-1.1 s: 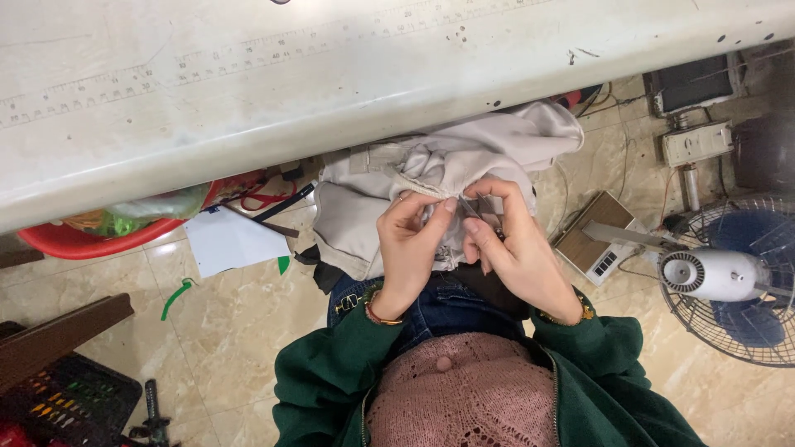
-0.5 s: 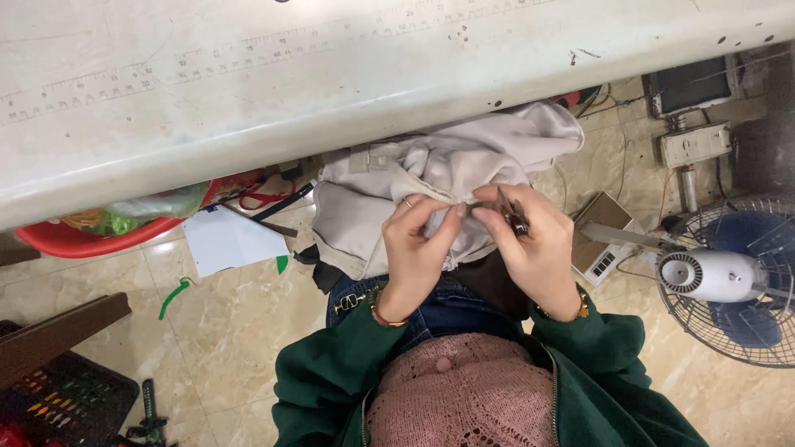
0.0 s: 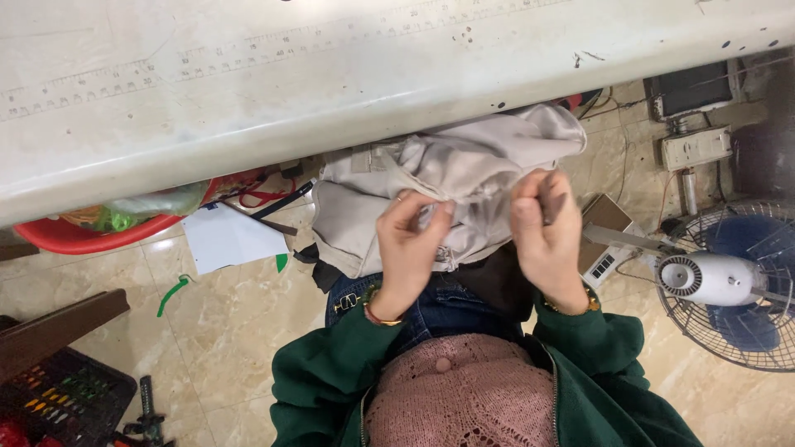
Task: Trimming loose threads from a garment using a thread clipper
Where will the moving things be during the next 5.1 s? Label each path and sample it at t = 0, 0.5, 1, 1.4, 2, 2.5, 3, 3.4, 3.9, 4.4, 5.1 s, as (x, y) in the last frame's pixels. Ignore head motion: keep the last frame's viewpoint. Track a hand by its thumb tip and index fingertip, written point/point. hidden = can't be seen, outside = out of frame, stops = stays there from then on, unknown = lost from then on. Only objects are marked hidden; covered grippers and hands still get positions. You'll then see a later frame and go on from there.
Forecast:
metal thread clipper: (547, 199) (510, 213) (500, 208) (493, 207) (520, 196) (511, 217) (524, 199) (514, 213) (529, 195) (484, 218) (486, 213)
left hand: (453, 206)/(451, 207) (455, 205)/(450, 205) (460, 210)/(456, 211) (465, 215)/(460, 214) (460, 214)/(457, 211) (462, 208)/(462, 208) (463, 216)/(460, 220) (463, 210)/(455, 198) (460, 199)/(467, 199) (444, 191)/(457, 195) (442, 190)/(456, 194)
right hand: (522, 194)/(519, 203) (481, 222)/(492, 186) (481, 214)/(485, 195) (489, 213)/(492, 203) (497, 216)/(506, 179) (465, 205)/(468, 199) (495, 174)/(497, 182) (473, 201)/(479, 193) (499, 194)/(524, 152) (479, 221)/(469, 187) (482, 216)/(470, 191)

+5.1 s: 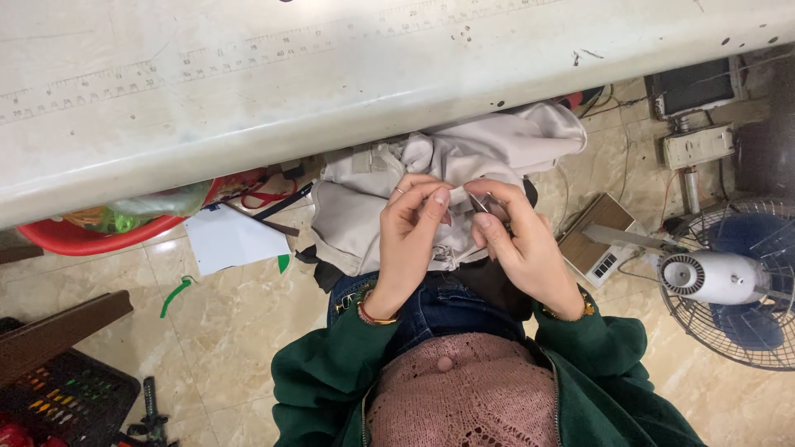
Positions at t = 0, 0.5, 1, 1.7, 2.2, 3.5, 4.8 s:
metal thread clipper: (486, 211) (506, 209) (530, 198) (524, 218) (521, 265) (527, 227) (511, 203)
left hand: (442, 189)/(456, 193) (456, 196)/(467, 195) (479, 209)/(476, 195) (450, 227)/(455, 223) (463, 293)/(472, 278) (459, 194)/(469, 191) (452, 196)/(460, 195)
right hand: (482, 215)/(470, 189) (470, 198)/(476, 197) (503, 196)/(497, 201) (484, 205)/(473, 204) (482, 256)/(484, 248) (483, 225)/(489, 199) (495, 213)/(511, 183)

